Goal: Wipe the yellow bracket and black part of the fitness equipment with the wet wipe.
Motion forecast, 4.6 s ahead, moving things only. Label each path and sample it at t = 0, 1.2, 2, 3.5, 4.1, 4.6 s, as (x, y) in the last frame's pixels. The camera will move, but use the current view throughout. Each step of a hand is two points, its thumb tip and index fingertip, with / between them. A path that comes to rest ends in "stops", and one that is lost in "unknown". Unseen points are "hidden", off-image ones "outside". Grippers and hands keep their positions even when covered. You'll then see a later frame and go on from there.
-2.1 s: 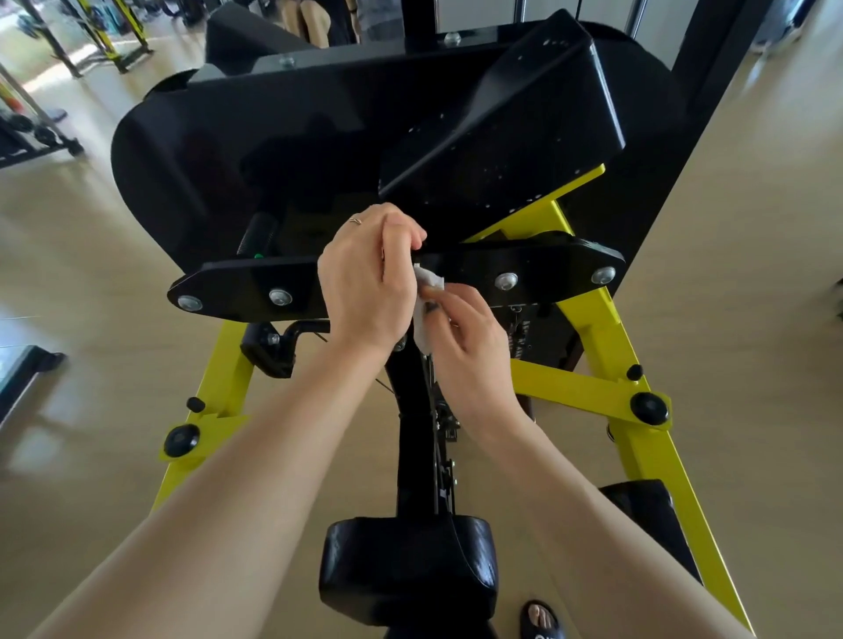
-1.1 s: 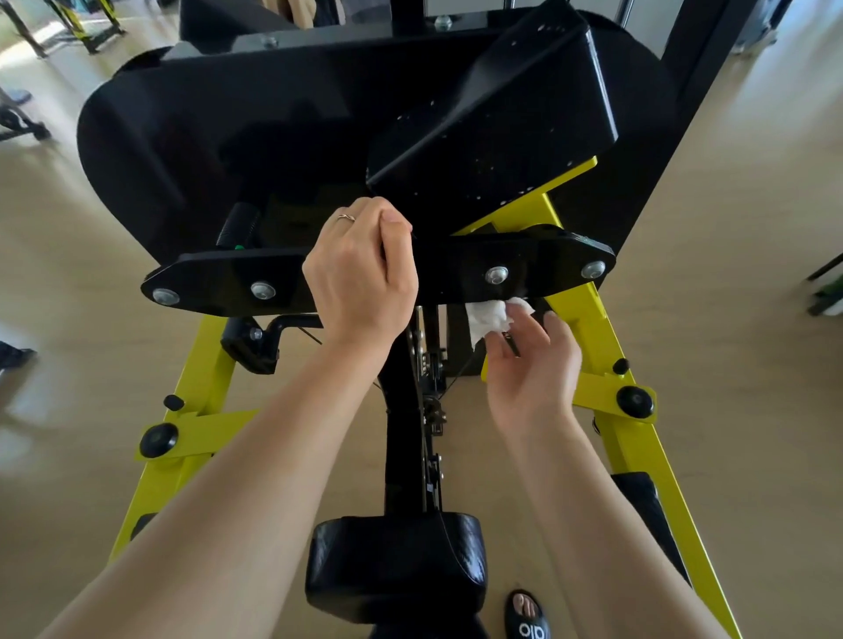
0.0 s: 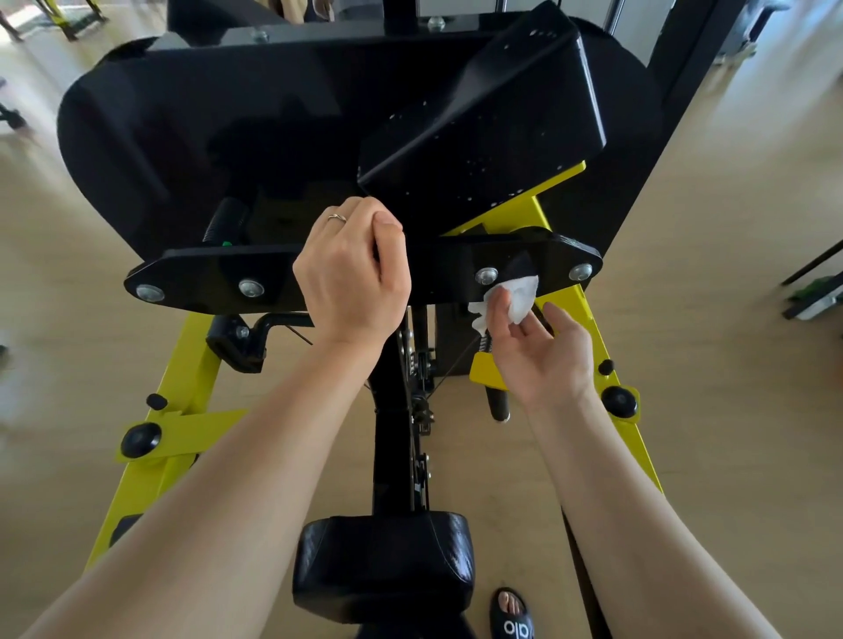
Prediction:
white wet wipe: (510, 300) (502, 278) (531, 259) (481, 220) (521, 158) (436, 215)
right hand: (534, 298)/(501, 293) (530, 282)/(504, 277) (530, 269)/(535, 243) (475, 206)/(460, 218) (561, 134)/(533, 123) (458, 192)/(441, 188)

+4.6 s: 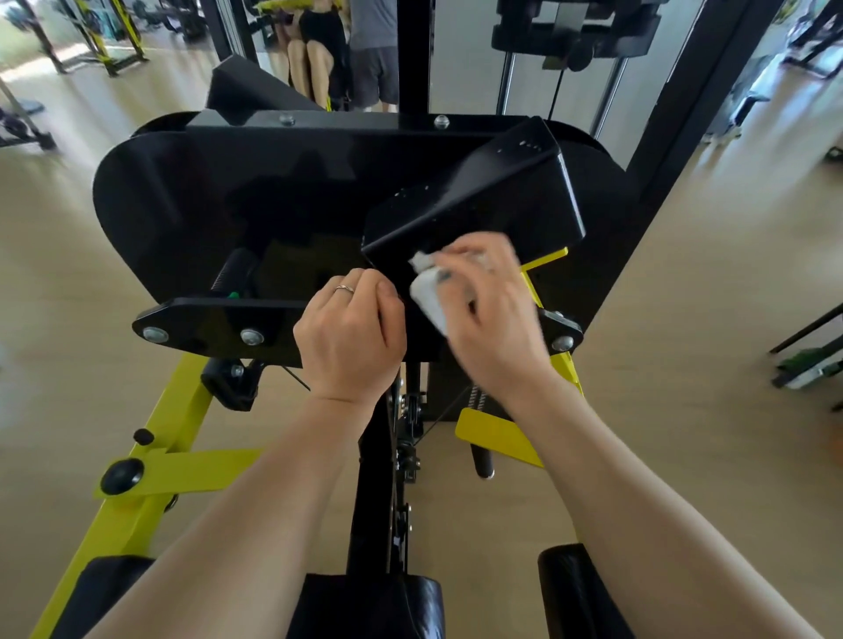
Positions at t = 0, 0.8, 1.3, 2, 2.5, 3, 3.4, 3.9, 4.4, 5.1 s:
white wet wipe: (429, 287) (529, 221) (546, 201) (496, 263) (399, 257) (396, 262) (366, 244) (469, 168) (376, 207) (575, 174)
left hand: (365, 275)/(378, 301) (463, 267)/(460, 238) (529, 242)/(553, 197) (467, 270)/(480, 242) (372, 259)/(371, 251) (393, 265)/(378, 274) (366, 238)/(354, 221) (451, 164)/(467, 144) (373, 197)/(372, 200) (578, 139)/(576, 147)
right hand: (450, 270)/(437, 262) (513, 235)/(566, 165) (603, 196)/(613, 146) (553, 235)/(591, 192) (545, 236)/(586, 194) (533, 233)/(586, 192) (528, 240)/(585, 196) (530, 238)/(586, 193) (531, 241)/(590, 192) (550, 268)/(614, 213)

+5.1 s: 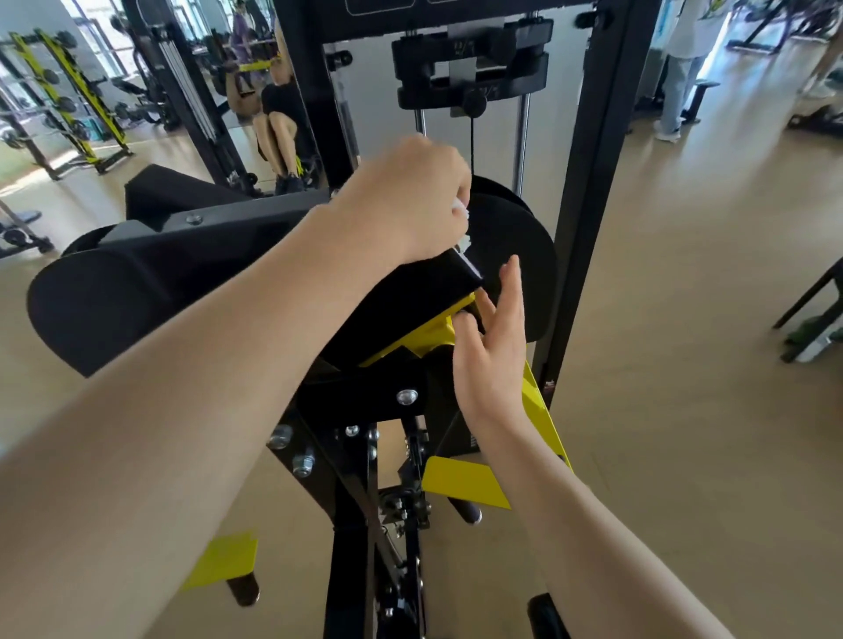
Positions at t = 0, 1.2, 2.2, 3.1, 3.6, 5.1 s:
white wet wipe: (461, 227) (477, 230) (474, 219) (410, 181) (266, 305) outside
left hand: (452, 196)/(459, 201) (462, 185)/(460, 213) (432, 129)/(454, 183) (253, 306)/(270, 311) (213, 359)/(225, 351) outside
right hand: (463, 314)/(513, 253) (466, 299)/(472, 216) (449, 300)/(442, 240) (392, 216)/(386, 184) (247, 307)/(282, 320) outside

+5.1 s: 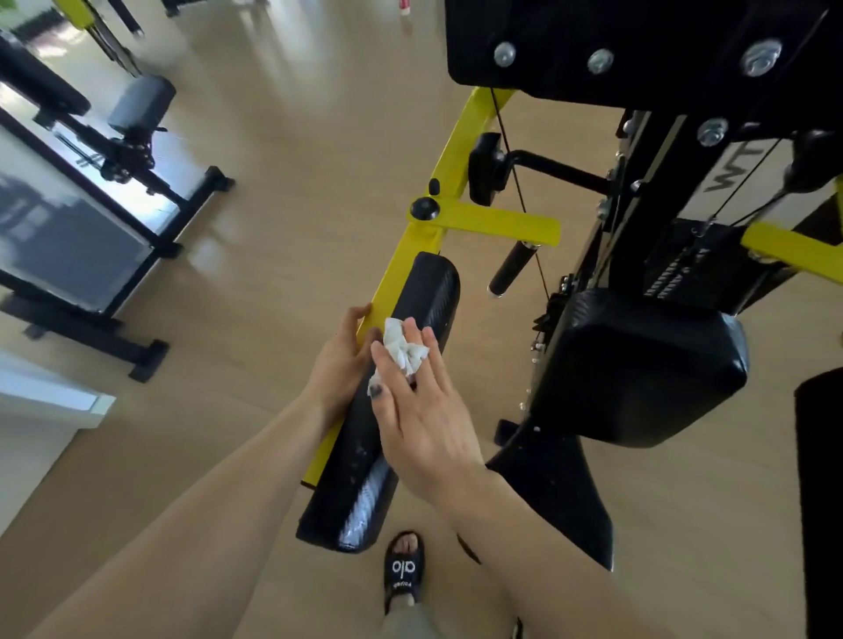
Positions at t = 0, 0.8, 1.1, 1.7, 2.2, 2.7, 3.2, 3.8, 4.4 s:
white wet wipe: (400, 350) (346, 446) (339, 447) (389, 421) (404, 448) (403, 476) (391, 519) (400, 486) (424, 417)
left hand: (377, 326)/(372, 310) (363, 324)/(368, 305) (362, 327)/(366, 304) (361, 327)/(366, 303) (389, 306)/(401, 298) (403, 312)/(409, 304) stops
right hand: (383, 380)/(380, 338) (313, 476)/(338, 423) (318, 473)/(340, 419) (373, 434)/(379, 388) (404, 443)/(411, 407) (399, 468)/(415, 431) (387, 521)/(404, 477) (417, 483)/(392, 457) (435, 412)/(413, 387)

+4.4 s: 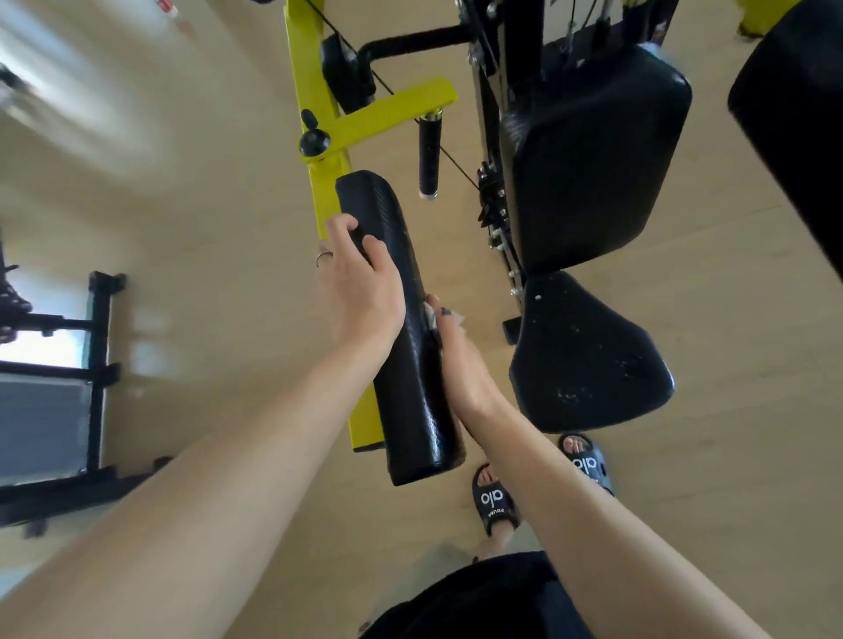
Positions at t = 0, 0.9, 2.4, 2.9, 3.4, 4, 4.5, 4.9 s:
white wet wipe: (440, 318) (409, 223) (410, 218) (425, 259) (413, 244) (440, 336) (462, 410) (462, 398)
right hand: (447, 305)/(412, 300) (407, 204)/(394, 202) (411, 200)/(392, 224) (417, 231)/(390, 254) (423, 230)/(397, 254) (439, 318)/(398, 345) (477, 409)/(449, 419) (471, 375)/(437, 407)

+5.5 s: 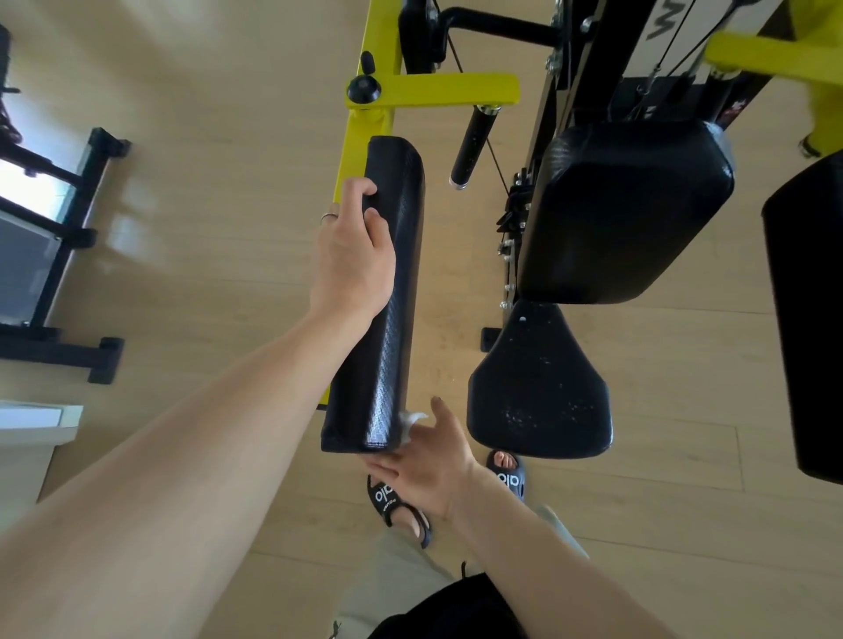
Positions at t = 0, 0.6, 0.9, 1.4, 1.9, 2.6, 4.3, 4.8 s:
white wet wipe: (412, 424) (415, 386) (451, 315) (524, 189) (487, 136) (461, 126) hidden hidden
left hand: (362, 210)/(370, 191) (364, 209)/(371, 190) (371, 210)/(372, 183) (520, 187)/(517, 175) (461, 127)/(461, 126) (463, 116)/(454, 116) unknown
right hand: (431, 391)/(383, 422) (423, 359)/(389, 392) (483, 282)/(448, 308) (560, 126)/(502, 183) (546, 47)/(549, 110) (492, 61)/(482, 71) (492, 74)/(480, 87) (482, 76)/(474, 76)

